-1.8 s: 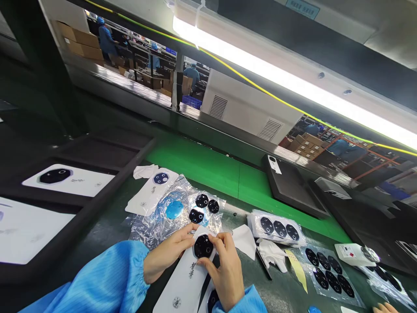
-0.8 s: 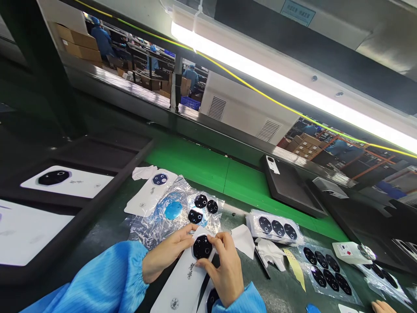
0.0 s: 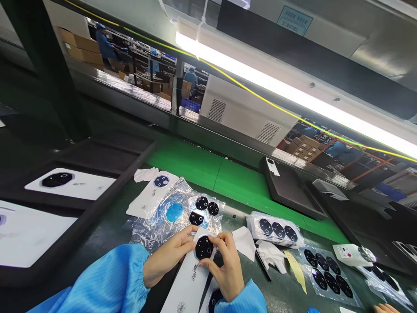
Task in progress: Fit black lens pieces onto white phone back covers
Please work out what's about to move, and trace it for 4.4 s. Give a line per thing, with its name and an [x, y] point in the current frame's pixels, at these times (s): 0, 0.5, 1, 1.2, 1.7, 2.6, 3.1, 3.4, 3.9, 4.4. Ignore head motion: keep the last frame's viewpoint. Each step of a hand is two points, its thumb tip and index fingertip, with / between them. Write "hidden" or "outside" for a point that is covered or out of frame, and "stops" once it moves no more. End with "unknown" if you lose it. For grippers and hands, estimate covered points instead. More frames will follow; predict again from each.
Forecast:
right hand: [198, 255]/[207, 238] [200, 255]/[208, 237] [201, 253]/[208, 237] [201, 253]/[209, 237] [201, 255]/[207, 237] [204, 253]/[208, 232] [204, 253]/[208, 232] [204, 252]/[207, 231] [203, 251]/[208, 233] [214, 252]/[220, 235]

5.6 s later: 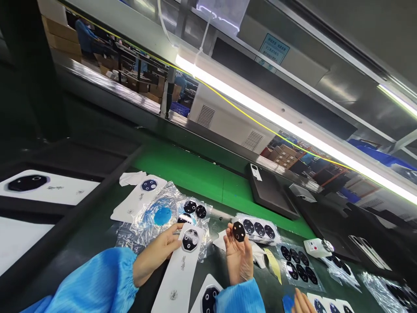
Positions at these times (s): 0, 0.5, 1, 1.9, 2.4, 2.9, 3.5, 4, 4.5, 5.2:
white phone back cover: [181, 270] [170, 308] [141, 303] [91, 294] [102, 282] [120, 298] [115, 291] [116, 290] [107, 293] [105, 288]
round black lens piece: [238, 231] [272, 239] [201, 250] [193, 228] [190, 225] stops
round blue protective film: [163, 216] [163, 216] [163, 216] [163, 216] [163, 216] [163, 216] [165, 215] [164, 215] [174, 211] [167, 207]
left hand: [191, 239]/[190, 225] [186, 267]/[191, 241] unknown
right hand: [244, 235]/[235, 227] [278, 240]/[258, 224] [205, 254]/[205, 242] [195, 236]/[194, 222] [158, 272]/[156, 255] outside/[142, 293] [164, 224]/[159, 210] [162, 221]/[157, 212] [176, 201]/[178, 206] [168, 201]/[172, 205]

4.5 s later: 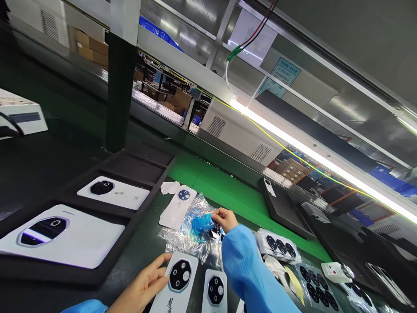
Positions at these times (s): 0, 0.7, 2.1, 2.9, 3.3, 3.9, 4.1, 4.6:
white phone back cover: [174, 290] [174, 285] [192, 294] [191, 297] stops
round blue protective film: [205, 222] [201, 218] [209, 260] [202, 264] stops
left hand: [175, 269]/[181, 254] [176, 262]/[181, 246] [202, 260]/[203, 244] [203, 260]/[203, 248] [203, 260]/[203, 248] [201, 261]/[203, 247] [201, 262]/[202, 248] [205, 258]/[199, 249]
right hand: [207, 212]/[208, 217] [201, 212]/[204, 217] [210, 249]/[212, 251] [204, 252]/[203, 255] [203, 253]/[203, 255] [202, 252]/[202, 255] [203, 253]/[201, 256] [203, 255]/[201, 251]

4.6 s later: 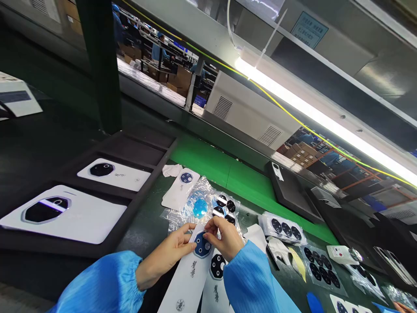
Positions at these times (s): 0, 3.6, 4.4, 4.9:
white phone back cover: [191, 275] [193, 279] [194, 289] [190, 288]
round blue protective film: [202, 245] [201, 256] [203, 261] [203, 264]
yellow sticker sheet: [298, 263] [301, 272] [296, 268] [296, 268]
left hand: [205, 240]/[201, 230] [205, 247]/[202, 237] [205, 264]/[211, 239] [203, 264]/[209, 241]
right hand: [206, 235]/[204, 232] [312, 270]/[310, 268] [209, 251]/[204, 252] [209, 250]/[205, 255]

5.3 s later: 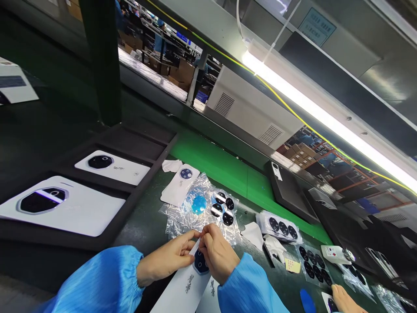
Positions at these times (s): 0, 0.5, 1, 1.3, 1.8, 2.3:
right hand: [207, 246]/[203, 252] [207, 246]/[199, 249] [207, 242]/[204, 238] [210, 245]/[206, 241] [206, 245]/[200, 247] [205, 243]/[201, 248]

